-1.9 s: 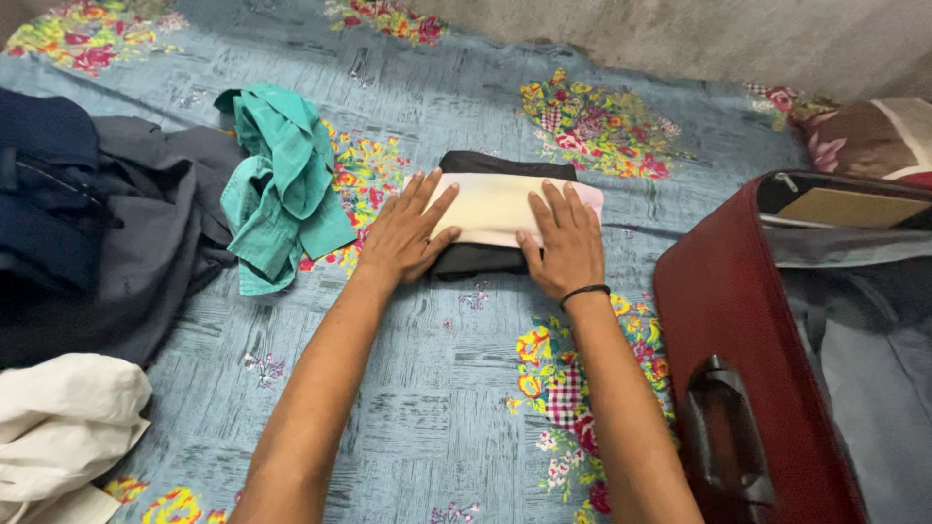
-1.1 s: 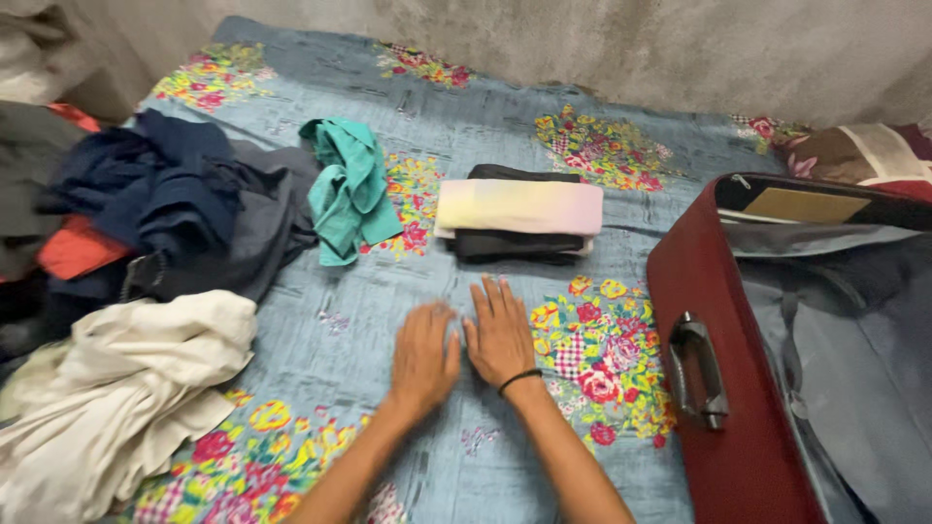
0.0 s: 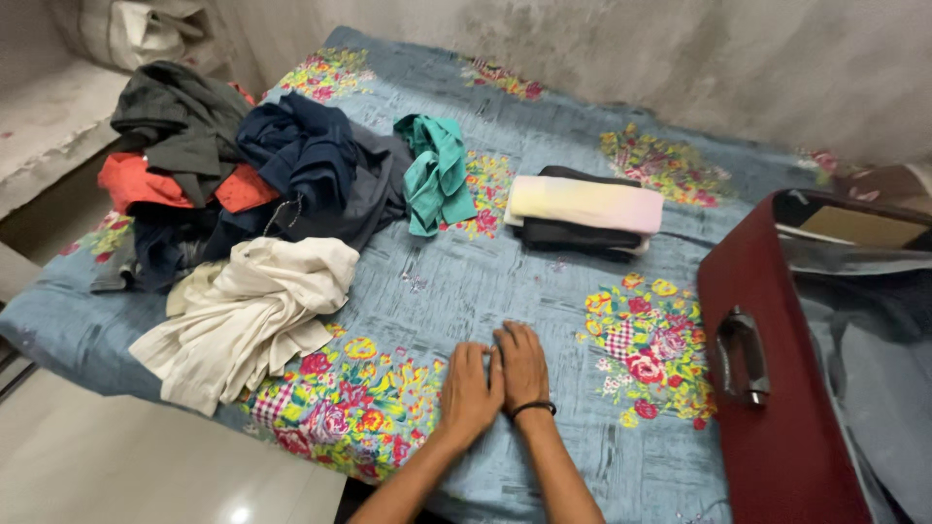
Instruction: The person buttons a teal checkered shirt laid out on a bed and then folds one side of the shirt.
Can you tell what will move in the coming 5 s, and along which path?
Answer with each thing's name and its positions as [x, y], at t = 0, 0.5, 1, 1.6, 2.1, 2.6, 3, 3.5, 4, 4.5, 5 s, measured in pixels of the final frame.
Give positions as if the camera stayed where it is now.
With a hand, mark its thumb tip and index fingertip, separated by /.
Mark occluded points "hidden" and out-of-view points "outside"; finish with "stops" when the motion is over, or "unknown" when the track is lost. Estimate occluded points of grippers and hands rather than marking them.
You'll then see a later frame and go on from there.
teal checkered shirt: [435, 172] [435, 172] [456, 210] [452, 268] [482, 295] [502, 311] [501, 303] [503, 309] [507, 308] [510, 313] [563, 432]
left hand: [497, 360]/[486, 351] [458, 267]/[427, 235] [473, 311]/[464, 297] [501, 380]/[485, 373] [477, 351]/[474, 315] [519, 400]/[504, 363] [499, 353]/[487, 348] [505, 363]/[488, 356] [498, 382]/[509, 351] [468, 360]/[466, 339] [526, 288]/[510, 265]
right hand: [498, 350]/[499, 331] [498, 355]/[502, 339] [499, 351]/[510, 325] [488, 373]/[486, 354] [551, 372]/[555, 373] [565, 384]/[602, 374] [580, 390]/[584, 370] [558, 375]/[564, 362] [542, 404]/[547, 382] [591, 382]/[603, 376] [717, 334]/[739, 320]

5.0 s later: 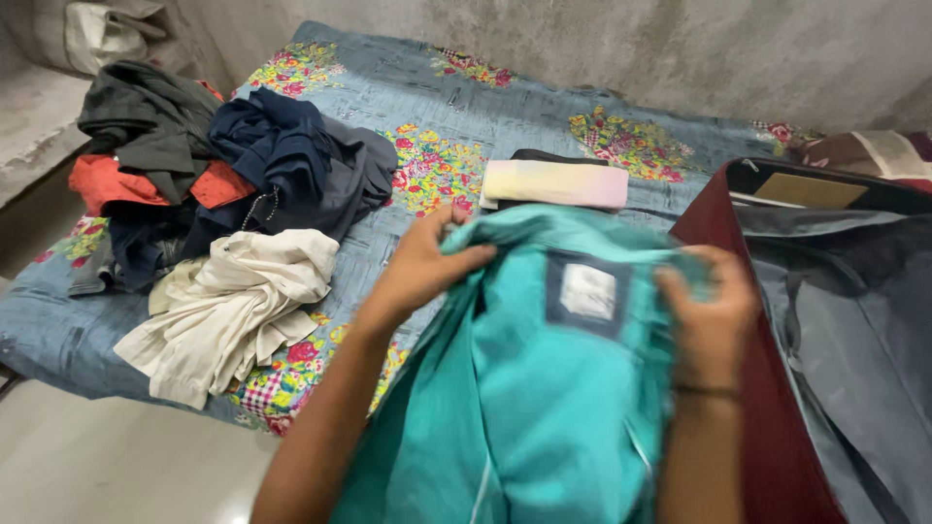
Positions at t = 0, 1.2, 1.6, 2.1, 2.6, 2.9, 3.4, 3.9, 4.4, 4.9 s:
teal checkered shirt: [532, 386] [525, 455] outside [511, 406] [505, 384] [501, 392] [505, 405] [502, 410] [495, 412] [498, 404]
left hand: [489, 255]/[475, 236] [414, 350]/[399, 333] outside/[221, 511] [469, 297]/[448, 288] [470, 294]/[463, 282] [480, 288]/[461, 274] [503, 339]/[504, 330] [500, 327]/[497, 316] [446, 299]/[442, 293] [491, 313]/[488, 290]
right hand: [667, 291]/[686, 276] [665, 385]/[690, 381] [858, 455]/[917, 445] [599, 317]/[615, 302] [600, 315]/[603, 293] [599, 311]/[606, 304] [548, 340]/[549, 323] [543, 337]/[549, 332] [641, 338]/[638, 334] [596, 340]/[599, 323]

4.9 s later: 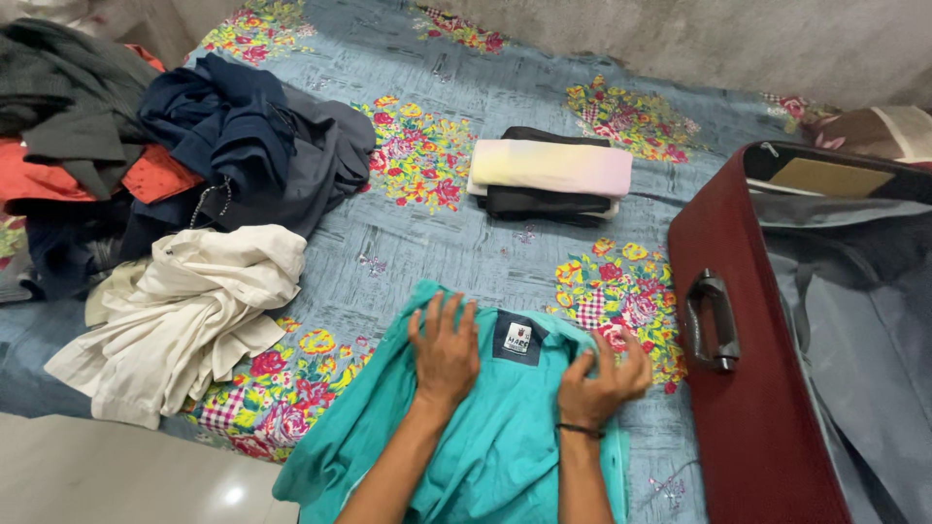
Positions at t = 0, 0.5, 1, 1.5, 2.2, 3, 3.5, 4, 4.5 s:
teal checkered shirt: [481, 429] [478, 432] [479, 435] [475, 437] [473, 432] [476, 448] [487, 428] [481, 465] [474, 465]
left hand: [473, 326]/[469, 301] [499, 347]/[481, 352] [489, 339]/[495, 320] [507, 335]/[510, 322] [491, 327]/[498, 317] [450, 327]/[412, 318] [430, 281]/[416, 266] [498, 382]/[498, 363] [494, 385]/[488, 373]
right hand: [590, 354]/[593, 335] [563, 348]/[567, 341] [534, 343]/[535, 334] [590, 357]/[582, 341] [566, 338]/[565, 331] [582, 377]/[599, 364] [615, 334]/[630, 317] [516, 389]/[520, 352] [523, 378]/[546, 389]

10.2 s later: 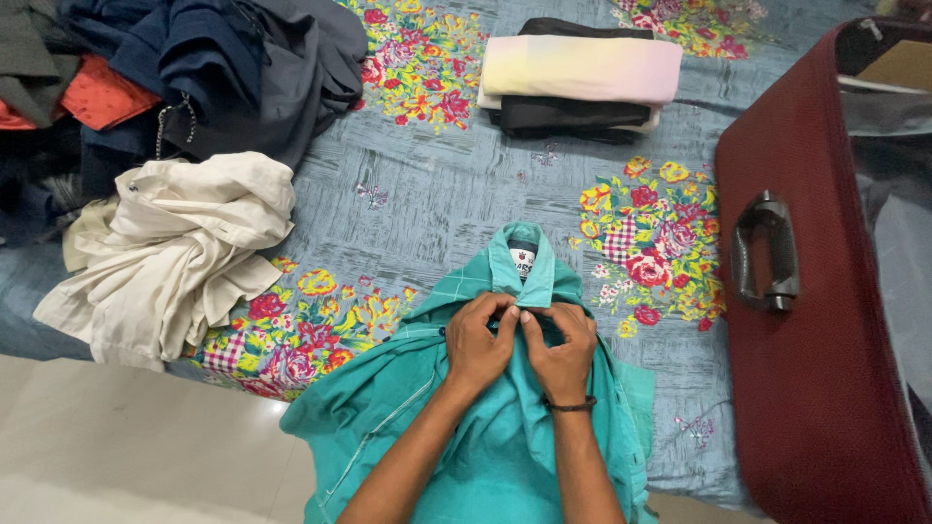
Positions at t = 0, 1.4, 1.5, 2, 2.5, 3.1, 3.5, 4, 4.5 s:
teal checkered shirt: [492, 405] [492, 409] [492, 409] [492, 409] [492, 409] [495, 410] [493, 408] [488, 409] [486, 422]
left hand: [514, 308]/[511, 303] [515, 304]/[508, 306] [518, 307]/[509, 308] [509, 309]/[513, 289] [520, 308]/[498, 292] [498, 314]/[497, 290] [503, 316]/[509, 305] [407, 349]/[397, 325] [336, 439]/[320, 432]
right hand: [524, 316]/[532, 310] [524, 316]/[529, 313] [534, 308]/[537, 305] [521, 318]/[539, 303] [543, 314]/[555, 301] [539, 310]/[539, 289] [563, 326]/[554, 324] [554, 327]/[545, 327] [617, 465]/[643, 467]

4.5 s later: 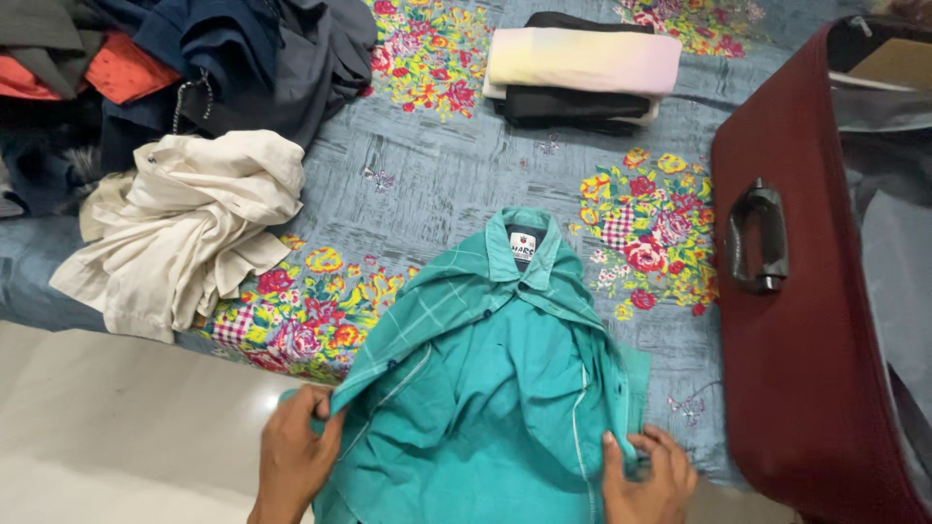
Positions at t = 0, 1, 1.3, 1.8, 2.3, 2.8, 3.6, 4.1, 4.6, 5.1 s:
teal checkered shirt: [485, 396] [501, 403] [501, 405] [499, 404] [504, 389] [499, 390] [500, 384] [496, 385] stops
left hand: [342, 409]/[327, 402] [484, 517]/[465, 507] outside/[465, 517] outside/[458, 512] [510, 363]/[513, 351] [513, 313]/[502, 301] [508, 296]/[507, 295] [511, 331]/[506, 322] [515, 335]/[513, 323] [512, 323]/[510, 319]
right hand: [609, 439]/[634, 440] [517, 520]/[529, 503] outside/[527, 517] outside/[527, 521] [527, 447]/[527, 436] [524, 316]/[535, 317] [529, 309]/[541, 315] [529, 324]/[535, 329] [524, 350]/[533, 334] [522, 337]/[530, 326]

